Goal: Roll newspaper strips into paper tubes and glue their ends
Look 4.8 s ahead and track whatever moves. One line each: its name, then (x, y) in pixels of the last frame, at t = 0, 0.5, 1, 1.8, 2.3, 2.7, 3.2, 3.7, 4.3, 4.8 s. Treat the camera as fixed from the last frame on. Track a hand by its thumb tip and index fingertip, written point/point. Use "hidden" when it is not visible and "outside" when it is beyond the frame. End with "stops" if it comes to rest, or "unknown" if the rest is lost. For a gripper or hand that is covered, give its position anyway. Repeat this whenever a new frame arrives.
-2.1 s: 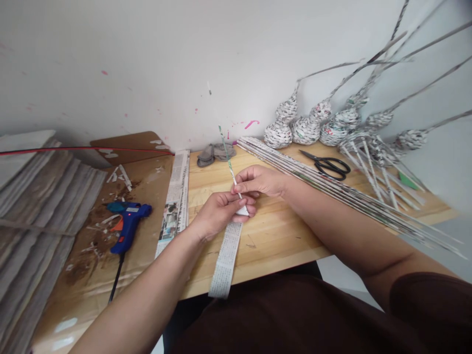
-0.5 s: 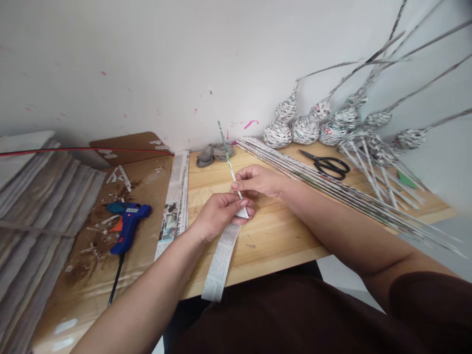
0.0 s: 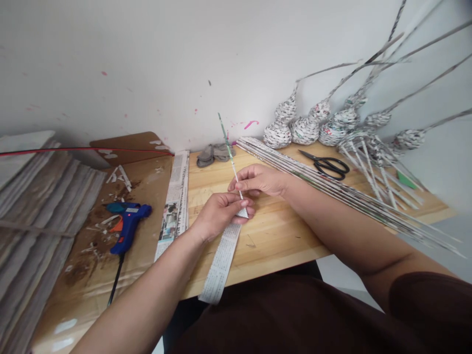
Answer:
newspaper strip rolled into a tube: (240, 195) (241, 194) (240, 194) (239, 194) (234, 183) (233, 181) (233, 181) (231, 183) (238, 190) (252, 201)
left hand: (252, 201)/(254, 205) (253, 201)/(252, 209) (252, 201)/(253, 207) (251, 200)/(251, 208) (245, 192)/(251, 195) (245, 192)/(249, 195) (245, 192)/(249, 196) (244, 192)/(247, 197) (251, 198)/(251, 205) (262, 211)/(261, 224)
right hand: (233, 188)/(238, 190) (235, 187)/(238, 190) (233, 186)/(241, 187) (232, 191)/(241, 190) (235, 167)/(231, 169) (214, 157)/(214, 153) (211, 153)/(218, 150) (219, 139)/(219, 145) (232, 175)/(226, 177) (251, 149)/(244, 163)

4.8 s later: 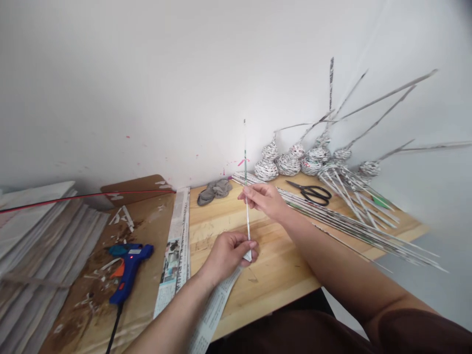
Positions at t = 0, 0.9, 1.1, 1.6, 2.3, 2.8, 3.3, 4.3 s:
newspaper strip rolled into a tube: (249, 233) (246, 230) (243, 229) (243, 230) (242, 227) (241, 227) stops
left hand: (259, 242)/(259, 255) (256, 240)/(257, 252) (254, 236)/(255, 242) (255, 240)/(257, 247) (253, 238)/(256, 242) (253, 236)/(253, 243) stops
right hand: (243, 188)/(239, 199) (248, 186)/(240, 204) (240, 212)/(232, 218) (236, 211)/(235, 217) (235, 221)/(239, 222) (234, 221)/(241, 220) (236, 223)/(240, 224) (235, 219)/(236, 223)

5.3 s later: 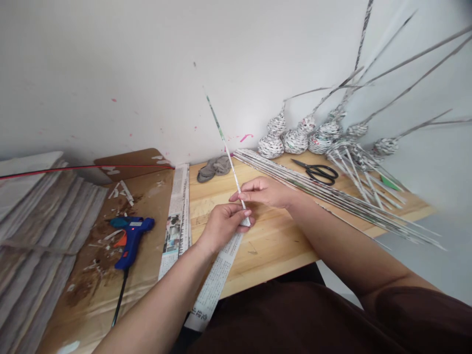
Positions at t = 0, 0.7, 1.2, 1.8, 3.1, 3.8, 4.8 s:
newspaper strip rolled into a tube: (241, 199) (240, 192) (240, 190) (238, 186) (240, 182) (246, 177) (248, 168)
left hand: (254, 211)/(254, 218) (254, 212)/(253, 219) (253, 210)/(253, 216) (253, 211)/(253, 215) (252, 211)/(249, 212) (195, 171)/(202, 168) (223, 159)/(216, 145)
right hand: (240, 198)/(233, 201) (238, 197)/(243, 197) (238, 198)/(238, 198) (237, 197)/(240, 197) (238, 207)/(240, 199) (230, 194)/(237, 190) (230, 191)/(237, 188)

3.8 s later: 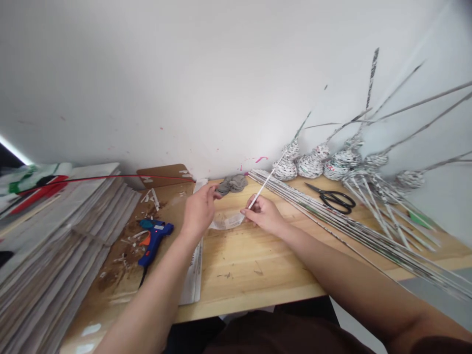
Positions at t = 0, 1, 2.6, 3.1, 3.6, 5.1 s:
newspaper strip rolled into a tube: (257, 196) (260, 188) (244, 205) (243, 202) (233, 200) (230, 204)
left hand: (214, 187)/(219, 184) (238, 178)/(233, 165) (222, 196)/(222, 197) (220, 195)/(219, 195) (218, 194)/(217, 194) (215, 191)/(213, 195)

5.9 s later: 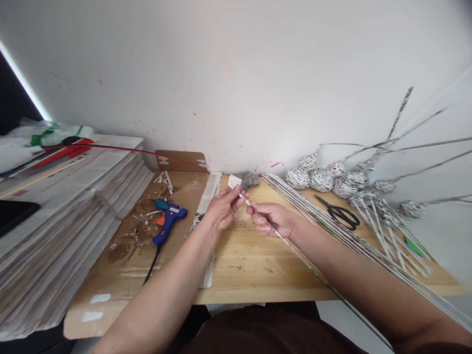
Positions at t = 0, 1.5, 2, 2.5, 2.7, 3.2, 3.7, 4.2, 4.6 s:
newspaper strip rolled into a tube: (271, 226) (245, 203) (246, 202) (246, 203) (269, 230) (246, 204) (245, 202) (270, 230) (245, 203)

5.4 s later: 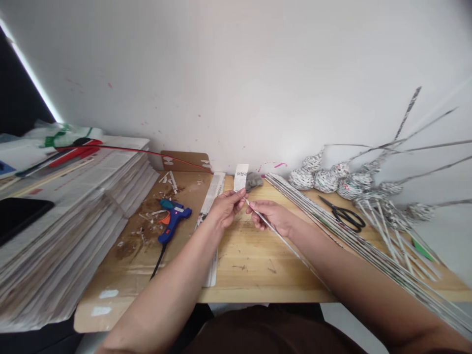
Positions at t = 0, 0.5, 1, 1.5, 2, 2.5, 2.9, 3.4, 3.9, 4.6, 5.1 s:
newspaper strip rolled into a tube: (275, 231) (275, 232) (275, 233) (279, 236) (249, 202) (277, 239) (282, 238) (280, 239) (286, 240) (261, 289) (198, 308)
left hand: (246, 190)/(242, 192) (245, 190)/(242, 192) (244, 190)/(242, 192) (243, 190)/(242, 190) (242, 189)/(242, 190) (242, 189)/(242, 190) (242, 188)/(240, 190) (243, 188)/(241, 190) (247, 189)/(246, 191) (215, 234)/(215, 231) (141, 270)/(138, 269)
right hand: (248, 202)/(247, 212) (247, 205)/(249, 214) (247, 204)/(248, 212) (247, 203)/(248, 211) (246, 206)/(250, 211) (247, 202)/(248, 213) (247, 200)/(247, 211) (248, 200)/(247, 212) (253, 201)/(252, 212) (223, 241)/(222, 263) (156, 223)/(180, 233)

